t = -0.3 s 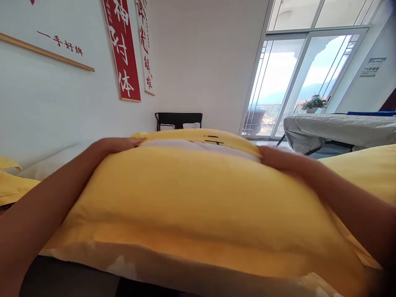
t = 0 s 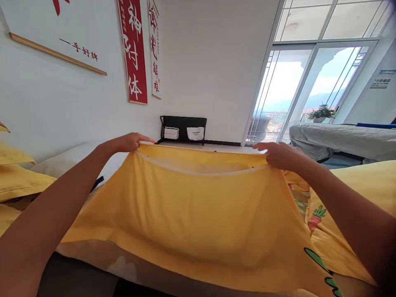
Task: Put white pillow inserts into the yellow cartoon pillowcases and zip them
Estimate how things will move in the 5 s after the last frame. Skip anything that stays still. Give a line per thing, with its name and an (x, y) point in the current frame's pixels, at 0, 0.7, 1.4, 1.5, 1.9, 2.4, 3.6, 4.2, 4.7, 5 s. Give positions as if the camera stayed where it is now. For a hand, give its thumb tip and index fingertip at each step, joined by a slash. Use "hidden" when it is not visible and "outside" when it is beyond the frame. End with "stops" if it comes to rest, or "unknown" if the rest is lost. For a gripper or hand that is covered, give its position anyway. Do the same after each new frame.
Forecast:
yellow cartoon pillowcase: (199, 208) (194, 230) (189, 232) (190, 230) (190, 232) (190, 231) (193, 223) (194, 204) (198, 215) (194, 229)
white pillow insert: (199, 167) (196, 190) (192, 200) (193, 199) (191, 201) (190, 195) (193, 188) (192, 172) (198, 175) (193, 201)
left hand: (141, 153)/(153, 153) (140, 180)/(141, 181) (137, 202)/(144, 195) (139, 199)/(147, 193) (158, 209)/(164, 199) (186, 210)/(192, 201) (154, 183)/(156, 177) (154, 165)/(149, 171) (155, 172)/(151, 177) (158, 196)/(153, 205)
right hand: (262, 163)/(248, 157) (258, 187)/(242, 178) (244, 212)/(235, 207) (241, 215)/(234, 205) (226, 218)/(223, 209) (195, 209)/(192, 201) (231, 190)/(235, 192) (234, 173)/(243, 179) (236, 182)/(244, 187) (227, 212)/(232, 220)

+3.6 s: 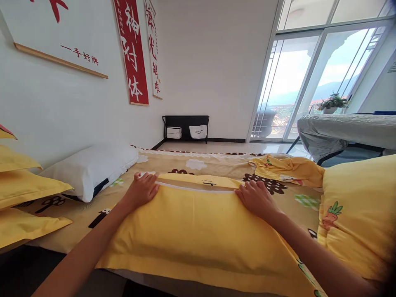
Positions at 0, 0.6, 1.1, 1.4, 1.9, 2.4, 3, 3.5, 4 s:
yellow cartoon pillowcase: (198, 224) (198, 205) (202, 217) (199, 231) (195, 236) (198, 233) (196, 231) (196, 236) (189, 217)
white pillow insert: (197, 188) (195, 172) (201, 175) (198, 201) (195, 211) (198, 205) (197, 203) (195, 200) (189, 182)
left hand: (156, 185)/(158, 178) (155, 166)/(151, 172) (158, 174)/(153, 179) (162, 198)/(157, 207) (192, 195)/(191, 187) (173, 192)/(169, 184) (172, 192)/(169, 184) (148, 184)/(145, 185) (133, 173)/(135, 176)
right hand: (237, 190)/(241, 191) (239, 171)/(249, 177) (241, 181)/(251, 186) (233, 213)/(239, 221) (202, 198)/(202, 189) unknown

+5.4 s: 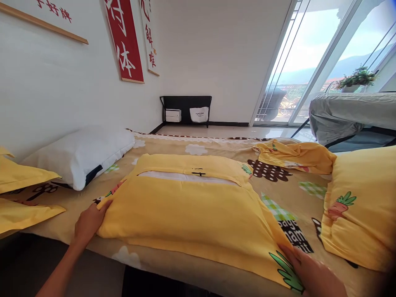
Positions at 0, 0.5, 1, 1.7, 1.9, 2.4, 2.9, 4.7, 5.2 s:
yellow cartoon pillowcase: (193, 210) (189, 207) (188, 204) (189, 206) (196, 208) (197, 215) (200, 220) (211, 222) (210, 220)
white pillow insert: (189, 178) (189, 176) (187, 174) (185, 182) (175, 174) (175, 180) (175, 188) (175, 188) (187, 182)
left hand: (112, 200)/(101, 210) (104, 198)/(98, 209) (133, 169)/(129, 167) (167, 163)/(168, 159) (196, 182)/(202, 181) (236, 171)/(237, 163) (243, 157)/(247, 159) unknown

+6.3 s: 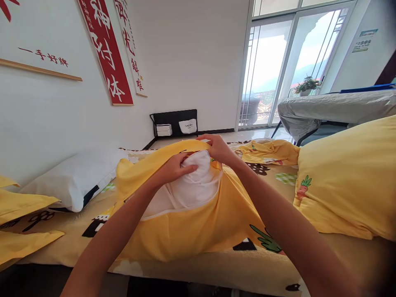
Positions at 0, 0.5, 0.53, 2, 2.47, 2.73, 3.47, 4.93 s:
yellow cartoon pillowcase: (189, 221) (191, 223) (192, 223) (174, 221) (180, 220) (174, 214) (192, 227) (158, 228)
white pillow insert: (186, 190) (188, 191) (189, 192) (180, 195) (155, 203) (158, 201) (167, 198) hidden
left hand: (198, 164)/(200, 158) (204, 159)/(207, 157) (206, 162)/(210, 159) (203, 164)/(205, 162) (213, 164)/(216, 162) unknown
right hand: (198, 153)/(194, 145) (198, 148)/(203, 147) (198, 148)/(203, 147) (196, 145)/(195, 151) (204, 149)/(206, 153) (195, 150)/(202, 157) (208, 152)/(218, 158) (205, 153)/(216, 160)

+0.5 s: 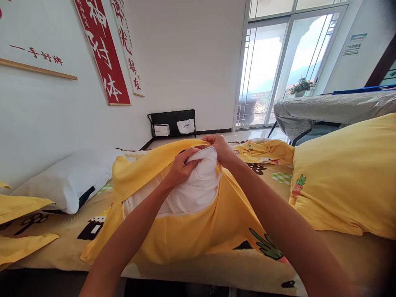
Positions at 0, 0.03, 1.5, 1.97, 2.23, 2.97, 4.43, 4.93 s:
yellow cartoon pillowcase: (189, 223) (189, 223) (172, 221) (178, 220) (172, 214) (190, 226) (155, 228) (152, 233)
white pillow insert: (186, 191) (186, 192) (177, 195) (152, 203) (156, 202) (165, 198) hidden hidden
left hand: (201, 159)/(204, 156) (203, 162)/(208, 159) (201, 164)/(202, 162) (210, 164)/(214, 162) unknown
right hand: (195, 148)/(200, 147) (195, 148)/(200, 147) (193, 145)/(192, 150) (201, 149)/(203, 153) (192, 150)/(199, 157) (205, 152)/(215, 157) stops

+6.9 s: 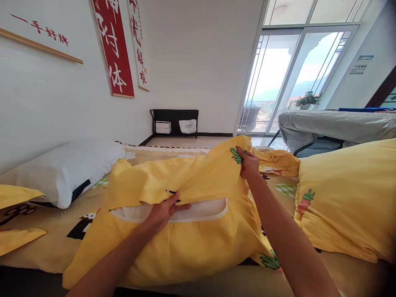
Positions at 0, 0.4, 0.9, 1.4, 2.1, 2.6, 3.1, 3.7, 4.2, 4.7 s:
yellow cartoon pillowcase: (183, 227) (188, 206) (201, 211) (216, 216) (221, 221) (217, 221) (214, 217) (211, 216) (209, 214) (217, 222)
white pillow insert: (189, 212) (197, 223) (179, 239) (191, 257) (194, 254) (193, 250) (193, 244) (192, 239) (191, 235) (184, 224)
left hand: (183, 190)/(183, 181) (182, 240)/(198, 239) (236, 114)/(232, 120) (273, 109)/(261, 114) (264, 132)/(255, 126) (257, 133)/(246, 135) (252, 135)/(245, 133) (243, 129)/(235, 133) (239, 135)/(236, 135) (232, 110)/(233, 110)
right hand: (234, 148)/(238, 151) (241, 139)/(243, 144) (240, 111)/(243, 116) (274, 103)/(260, 111) (263, 133)/(257, 134) (256, 132)/(251, 134) (249, 139)/(243, 141) (242, 140)/(239, 139) (239, 141)/(239, 144) (227, 176)/(227, 173)

